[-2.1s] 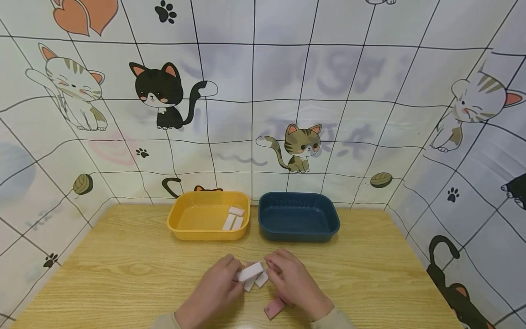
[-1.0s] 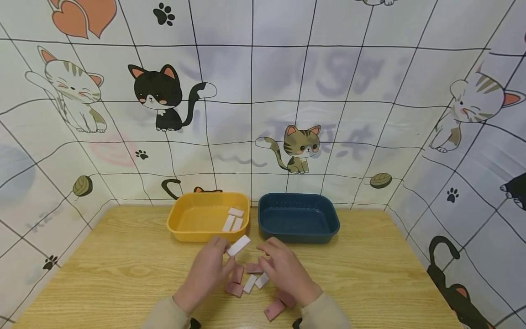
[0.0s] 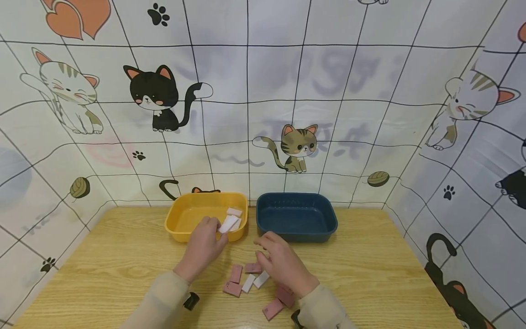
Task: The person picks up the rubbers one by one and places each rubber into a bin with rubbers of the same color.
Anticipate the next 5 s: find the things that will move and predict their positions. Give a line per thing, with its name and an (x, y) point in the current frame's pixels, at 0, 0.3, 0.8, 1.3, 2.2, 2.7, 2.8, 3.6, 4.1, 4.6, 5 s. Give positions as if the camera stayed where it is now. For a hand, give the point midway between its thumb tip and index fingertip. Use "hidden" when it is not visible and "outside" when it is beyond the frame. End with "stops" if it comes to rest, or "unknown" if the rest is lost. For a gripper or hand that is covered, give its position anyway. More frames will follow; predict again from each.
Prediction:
white rectangular eraser: (228, 225) (227, 222) (224, 216) (222, 211) stops
left hand: (226, 233) (225, 230) (221, 225) (220, 220) (218, 221) (218, 223) (219, 222) (225, 214) (232, 216) (238, 227) (242, 235)

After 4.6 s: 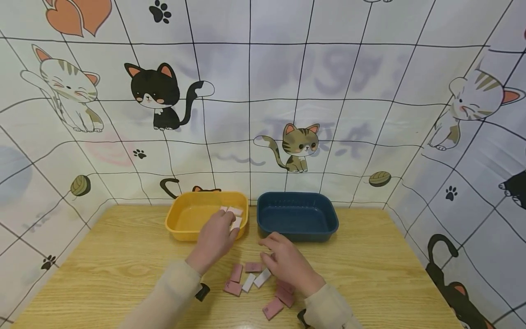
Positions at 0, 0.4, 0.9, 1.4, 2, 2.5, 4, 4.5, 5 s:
white rectangular eraser: (249, 282) (249, 282) (249, 282) (249, 282) (249, 282) (250, 281) (247, 278) (241, 272) (235, 261)
left hand: (239, 227) (243, 235) (245, 250) (248, 263) (253, 277) (250, 283) (249, 279) (241, 277) (236, 264)
right hand: (264, 248) (267, 248) (268, 249) (268, 252) (268, 255) (267, 259) stops

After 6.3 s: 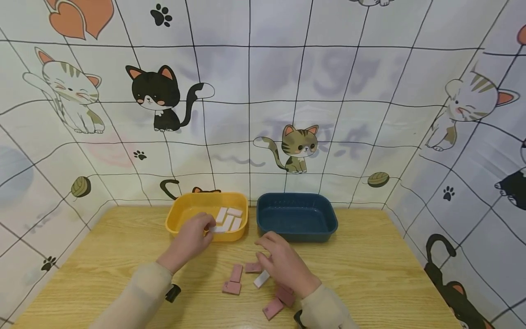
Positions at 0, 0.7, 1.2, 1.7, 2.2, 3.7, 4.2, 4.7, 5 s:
left hand: (215, 232) (214, 224) (214, 223) (218, 226) (216, 224) (234, 225) (243, 238) (250, 250) (251, 257)
right hand: (258, 249) (256, 244) (256, 243) (256, 244) (256, 245) (260, 242) (266, 243) (269, 246) (270, 247)

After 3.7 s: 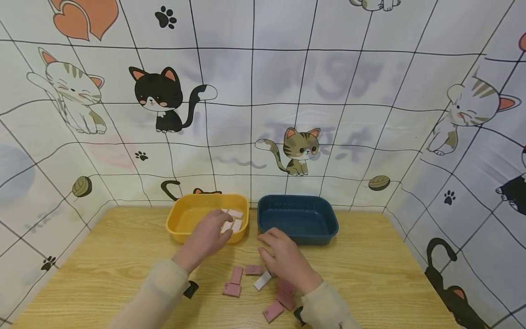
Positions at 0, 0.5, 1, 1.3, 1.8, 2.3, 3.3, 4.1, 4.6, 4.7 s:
left hand: (235, 227) (244, 240) (251, 252) (252, 259) (258, 270) (261, 276) (261, 284) stops
right hand: (262, 244) (267, 245) (270, 248) (271, 249) (275, 252) (277, 254) (274, 265) stops

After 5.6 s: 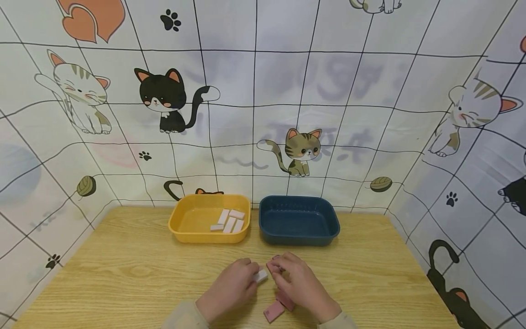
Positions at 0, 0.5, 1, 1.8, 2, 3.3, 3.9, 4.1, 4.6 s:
white rectangular eraser: (260, 276) (254, 269) (247, 260) (236, 245) (233, 242) (221, 215) (219, 208) stops
left hand: (259, 280) (252, 274) (246, 265) (235, 252) (233, 249) (221, 223) (217, 214) stops
right hand: (274, 270) (270, 266) (267, 260) (262, 251) (262, 249) (253, 240) (250, 234) (249, 231) (248, 229)

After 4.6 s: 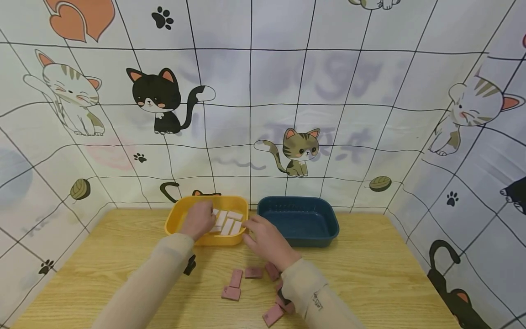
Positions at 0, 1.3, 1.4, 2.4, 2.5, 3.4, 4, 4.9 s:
left hand: (214, 217) (214, 218) (214, 217) (228, 221) (229, 224) (231, 248) (240, 264) (235, 268)
right hand: (245, 231) (246, 233) (247, 233) (254, 236) (254, 237) (261, 245) (270, 253) (249, 284)

